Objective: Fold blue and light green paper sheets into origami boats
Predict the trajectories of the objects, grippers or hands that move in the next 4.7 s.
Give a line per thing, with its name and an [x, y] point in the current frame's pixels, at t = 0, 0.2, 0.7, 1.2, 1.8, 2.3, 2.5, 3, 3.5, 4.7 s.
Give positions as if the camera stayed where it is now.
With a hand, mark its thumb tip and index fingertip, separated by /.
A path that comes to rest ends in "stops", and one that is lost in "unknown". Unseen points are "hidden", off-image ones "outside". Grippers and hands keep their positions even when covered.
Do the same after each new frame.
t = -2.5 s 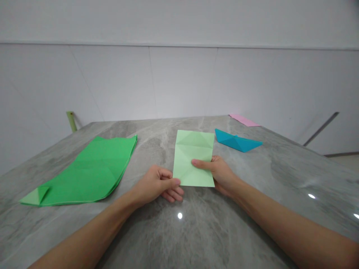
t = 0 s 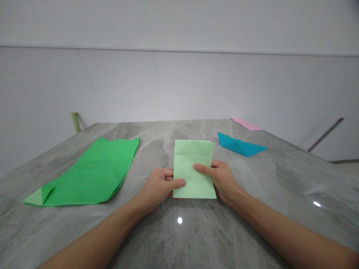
light green paper sheet: [194, 169] [195, 169] [194, 168] [194, 165] [190, 173] [194, 167] [187, 167] [183, 175] [188, 183] [190, 184]
left hand: [190, 182]/[189, 183] [190, 181]/[189, 182] [189, 185]/[188, 188] [185, 175]/[179, 187] [191, 181]/[190, 179] [182, 169]/[184, 172] [179, 171]/[179, 169] [170, 169]/[169, 157] [179, 211]/[189, 187] [183, 216]/[187, 175]
right hand: [194, 166]/[193, 165] [190, 174]/[188, 168] [203, 155]/[204, 158] [198, 160]/[197, 161] [194, 165]/[194, 168] [199, 161]/[197, 162] [203, 154]/[194, 160] [195, 192]/[181, 186] [195, 195]/[191, 193] [189, 182]/[191, 184]

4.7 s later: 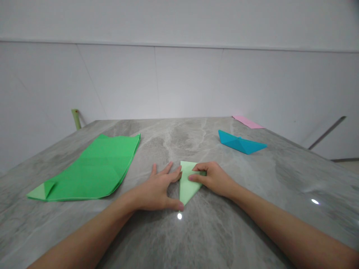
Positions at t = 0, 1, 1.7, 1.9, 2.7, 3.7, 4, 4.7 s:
left hand: [183, 211]/[187, 172] [191, 214]/[184, 167] [190, 215]/[185, 166] [190, 215]/[185, 168] [188, 203]/[186, 176] [188, 209]/[187, 172] [188, 211]/[185, 172] [188, 203]/[187, 172]

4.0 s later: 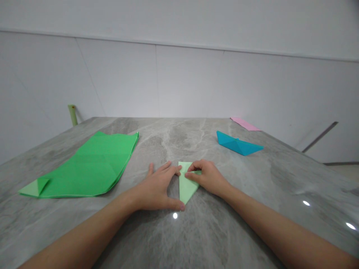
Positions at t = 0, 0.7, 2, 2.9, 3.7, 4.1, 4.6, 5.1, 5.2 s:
light green paper sheet: [188, 180] [188, 181] [184, 171] [184, 171] [186, 176] stops
left hand: [185, 210]/[183, 171] [184, 201]/[184, 171] [184, 203]/[178, 171] [182, 200]/[177, 165] [182, 208]/[181, 170] stops
right hand: [187, 174]/[187, 175] [186, 174]/[187, 174] [182, 186]/[187, 152] [179, 193]/[183, 157] [182, 184]/[179, 173] [182, 184]/[178, 173] [181, 185]/[179, 173] [181, 199]/[179, 164] [181, 199]/[179, 164]

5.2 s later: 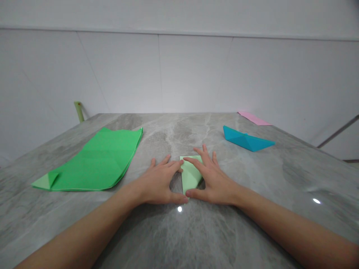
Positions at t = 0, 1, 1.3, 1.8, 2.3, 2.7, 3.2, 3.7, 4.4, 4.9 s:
left hand: [187, 203]/[185, 168] [187, 203]/[186, 168] [187, 203]/[186, 167] [187, 203]/[187, 170] [187, 203]/[186, 174] [187, 204]/[186, 175] [185, 203]/[186, 175] [182, 194]/[186, 176] stops
right hand: [186, 196]/[184, 159] [190, 189]/[189, 155] unknown

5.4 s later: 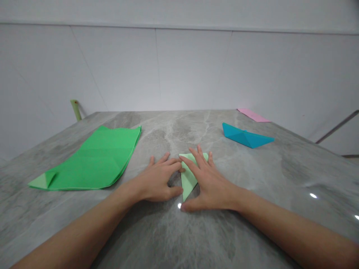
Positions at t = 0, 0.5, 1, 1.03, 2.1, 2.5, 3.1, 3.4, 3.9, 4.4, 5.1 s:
left hand: [181, 192]/[185, 173] [185, 200]/[185, 173] [185, 201]/[185, 172] [185, 201]/[185, 172] [193, 198]/[185, 168] [193, 198]/[185, 170] [186, 196]/[183, 173] [186, 196]/[184, 167] [185, 195]/[184, 169] [179, 179]/[182, 172] [178, 173]/[184, 165]
right hand: [183, 211]/[181, 156] [188, 194]/[185, 152] [195, 185]/[195, 147] [195, 184]/[195, 146] [201, 173]/[202, 142] unknown

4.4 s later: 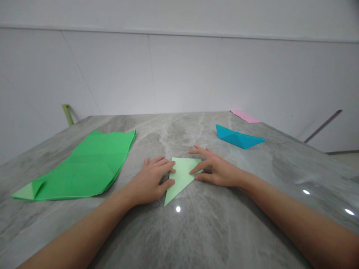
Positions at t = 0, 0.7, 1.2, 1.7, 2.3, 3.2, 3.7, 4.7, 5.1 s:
light green paper sheet: [183, 173] [183, 173] [182, 170] [181, 162] [179, 171] [182, 201] [187, 216] [185, 196] [170, 173]
left hand: [173, 182]/[176, 175] [172, 176]/[178, 168] [176, 184]/[180, 174] [174, 169]/[178, 165] [171, 157]/[168, 154] [180, 169]/[173, 183] [188, 184]/[176, 196] [181, 171]/[172, 185] [162, 156]/[155, 172]
right hand: [195, 180]/[189, 176] [195, 183]/[188, 175] [193, 174]/[188, 169] [197, 159]/[193, 159] [189, 169]/[204, 179] [186, 183]/[197, 191] [193, 159]/[200, 175] [185, 172]/[197, 183] [184, 177]/[194, 188]

